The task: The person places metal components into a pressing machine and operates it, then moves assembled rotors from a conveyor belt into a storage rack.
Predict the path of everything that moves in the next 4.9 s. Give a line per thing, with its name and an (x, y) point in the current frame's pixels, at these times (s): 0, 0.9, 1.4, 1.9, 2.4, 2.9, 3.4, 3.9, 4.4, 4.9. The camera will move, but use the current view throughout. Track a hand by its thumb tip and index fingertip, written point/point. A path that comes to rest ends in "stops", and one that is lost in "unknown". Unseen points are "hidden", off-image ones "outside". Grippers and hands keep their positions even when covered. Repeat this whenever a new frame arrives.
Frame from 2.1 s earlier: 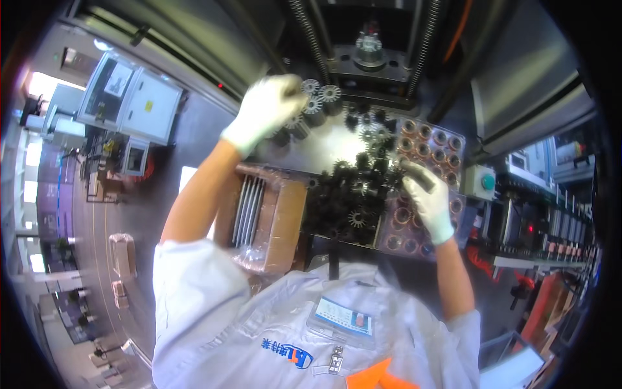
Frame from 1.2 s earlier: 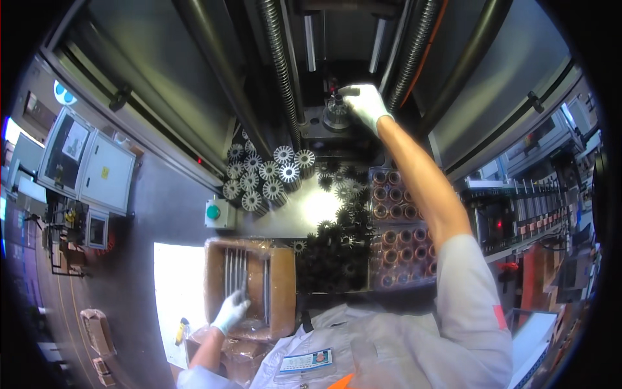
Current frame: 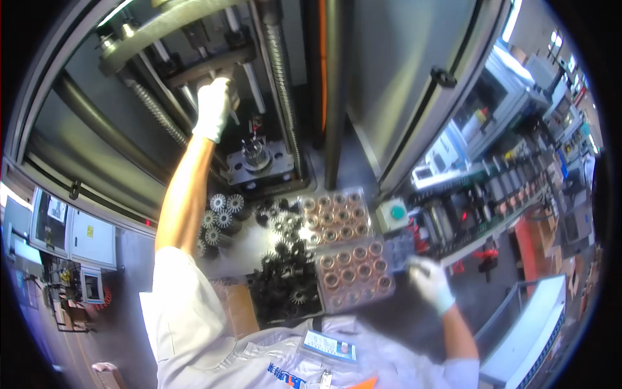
copper commutator ring: hidden (381, 278) (383, 266) outside outside outside outside outside outside outside
pair of slotted rotor cores: hidden hidden outside outside outside outside (183, 345) (192, 249) hidden hidden
left hand: (226, 71)/(231, 88) (375, 290)/(376, 283) (393, 280)/(384, 273) outside outside outside outside outside outside outside
right hand: (413, 271)/(409, 262) (400, 219)/(394, 209) (401, 243)/(394, 234) (260, 382)/(247, 371) outside outside (196, 345)/(182, 337) (205, 255)/(194, 246) (213, 377)/(201, 372) (213, 375)/(204, 371)

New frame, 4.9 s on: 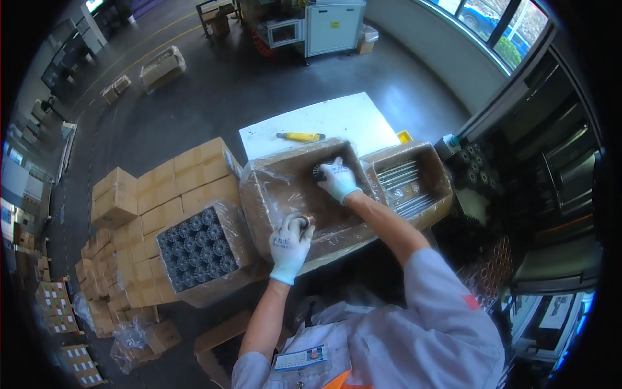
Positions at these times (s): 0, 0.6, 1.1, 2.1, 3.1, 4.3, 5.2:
copper commutator ring: (302, 223) (286, 214) (424, 227) (497, 201) (498, 188) hidden hidden
pair of slotted rotor cores: (326, 171) (467, 170) (469, 182) hidden hidden hidden hidden
assembled rotor: hidden hidden hidden (510, 219) (499, 358) hidden hidden
slotted rotor core: hidden hidden hidden hidden hidden (458, 172) (483, 177)
black plastic end cap: hidden hidden hidden hidden hidden (488, 210) (521, 191)
left hand: (310, 228)/(301, 225) (292, 218)/(287, 213) (427, 233)/(423, 227) (494, 200)/(492, 197) (490, 194)/(499, 188) (447, 178)/(461, 175) (473, 183)/(477, 172)
right hand: (320, 183)/(322, 171) (437, 185)/(447, 169) (468, 195)/(471, 187) (514, 207)/(511, 209) (496, 352)/(502, 359) (484, 223)/(482, 213) (524, 194)/(527, 188)

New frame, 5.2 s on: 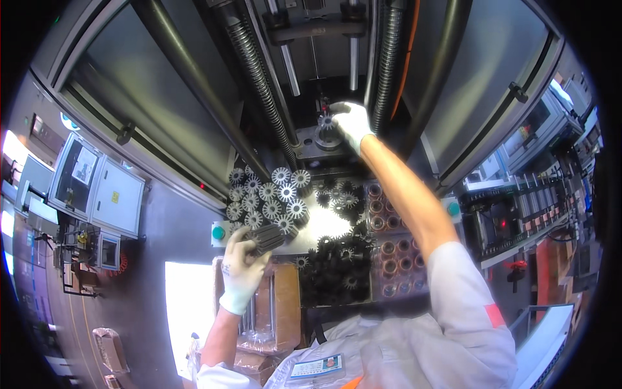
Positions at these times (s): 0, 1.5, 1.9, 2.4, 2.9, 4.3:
slotted rotor core: (264, 238) (327, 128) stops
black plastic end cap: hidden hidden (311, 223) (319, 122) (330, 118) (325, 153)
steel shaft: hidden hidden (258, 286) (265, 307) (261, 214) hidden
left hand: (267, 255)/(254, 249) (250, 282)/(245, 274) (267, 281)/(255, 279) (264, 321)/(261, 316) (273, 226)/(269, 219) (454, 359)/(451, 325)
right hand: (334, 118)/(328, 106) (332, 205)/(325, 202) (327, 220)/(323, 214) (337, 116)/(331, 108) (342, 125)/(330, 118) (459, 213)/(453, 204)

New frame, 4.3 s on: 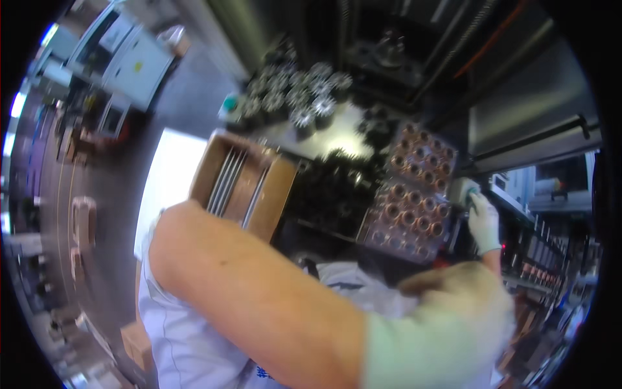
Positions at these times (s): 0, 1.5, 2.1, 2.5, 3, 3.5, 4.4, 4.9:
plastic-lined cardboard box: hidden (143, 308) (221, 269) (185, 283) (181, 278) (174, 287) (167, 295) (145, 308)
yellow utility knife: hidden hidden (161, 220) (133, 226) (158, 277) (195, 304) (161, 279) (167, 288)
left hand: (428, 350)/(443, 306) (146, 344)/(138, 323) (229, 323)/(231, 312) (177, 320)/(172, 316) (174, 308)/(166, 305) (181, 299)/(174, 286) (179, 302)/(172, 304) (148, 336)/(161, 321)
right hand: (474, 206)/(473, 195) (206, 244)/(198, 237) (171, 217)/(164, 211) (144, 229)/(137, 216) (172, 278)/(163, 268) (211, 306)/(198, 292) (172, 285)/(171, 268) (184, 282)/(166, 284)

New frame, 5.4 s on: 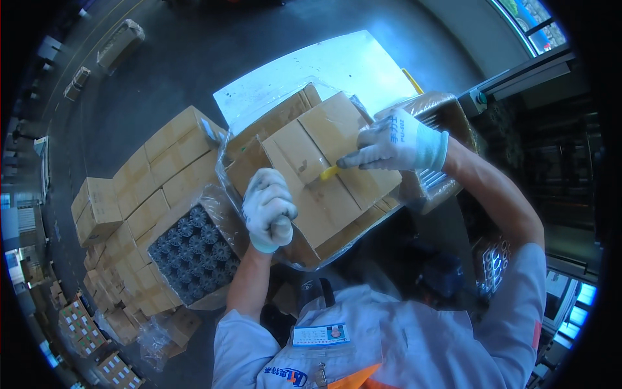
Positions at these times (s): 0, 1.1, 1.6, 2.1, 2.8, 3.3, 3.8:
plastic-lined cardboard box: (311, 175) (353, 155) (353, 155) (353, 155) hidden hidden hidden
yellow utility knife: (332, 171) (399, 169) (399, 169) hidden hidden hidden hidden
copper commutator ring: hidden hidden (494, 237) (517, 171) (520, 149) (523, 156) (521, 161)
assembled rotor: hidden (542, 169) (542, 169) (554, 166) (511, 323) hidden hidden
left hand: (294, 225)/(290, 213) (499, 230)/(508, 220) (490, 244)/(494, 239) (516, 172)/(515, 170) (519, 155)/(519, 149) (523, 166)/(524, 154) (516, 167)/(523, 161)
right hand: (366, 161)/(342, 161) (481, 250)/(486, 238) (526, 205)/(533, 196) (549, 159)/(550, 163) (505, 319)/(508, 325) (508, 321)/(516, 324) (514, 246)/(521, 238)

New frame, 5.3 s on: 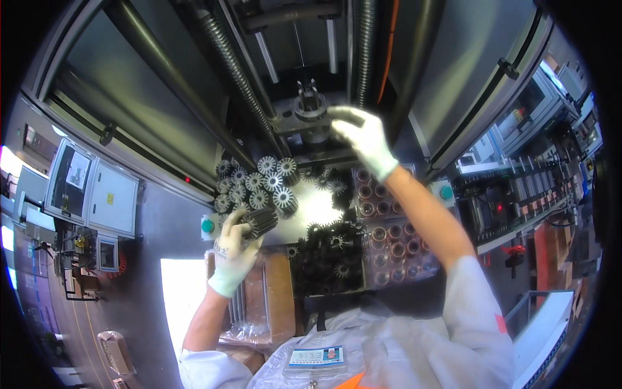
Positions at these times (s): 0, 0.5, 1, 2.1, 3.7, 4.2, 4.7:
slotted rotor core: (257, 223) (274, 186) (294, 116) (309, 116) (314, 118) stops
black plastic end cap: (335, 125) (311, 107) (315, 119) hidden hidden hidden hidden
black plastic end cap: hidden hidden hidden (337, 204) (317, 108) (324, 111) (324, 111)
steel shaft: hidden hidden hidden hidden (283, 84) (272, 40) hidden
left hand: (261, 243)/(249, 232) (275, 202)/(261, 193) (294, 126)/(282, 120) (313, 130)/(309, 109) (298, 105)/(298, 114) (281, 30)/(287, 38) (353, 190)/(354, 167)
right hand: (335, 125)/(328, 112) (317, 108)/(314, 98) (322, 128)/(325, 117) (343, 209)/(337, 200) (338, 125)/(324, 110) (436, 229)/(432, 218) (449, 206)/(444, 198)

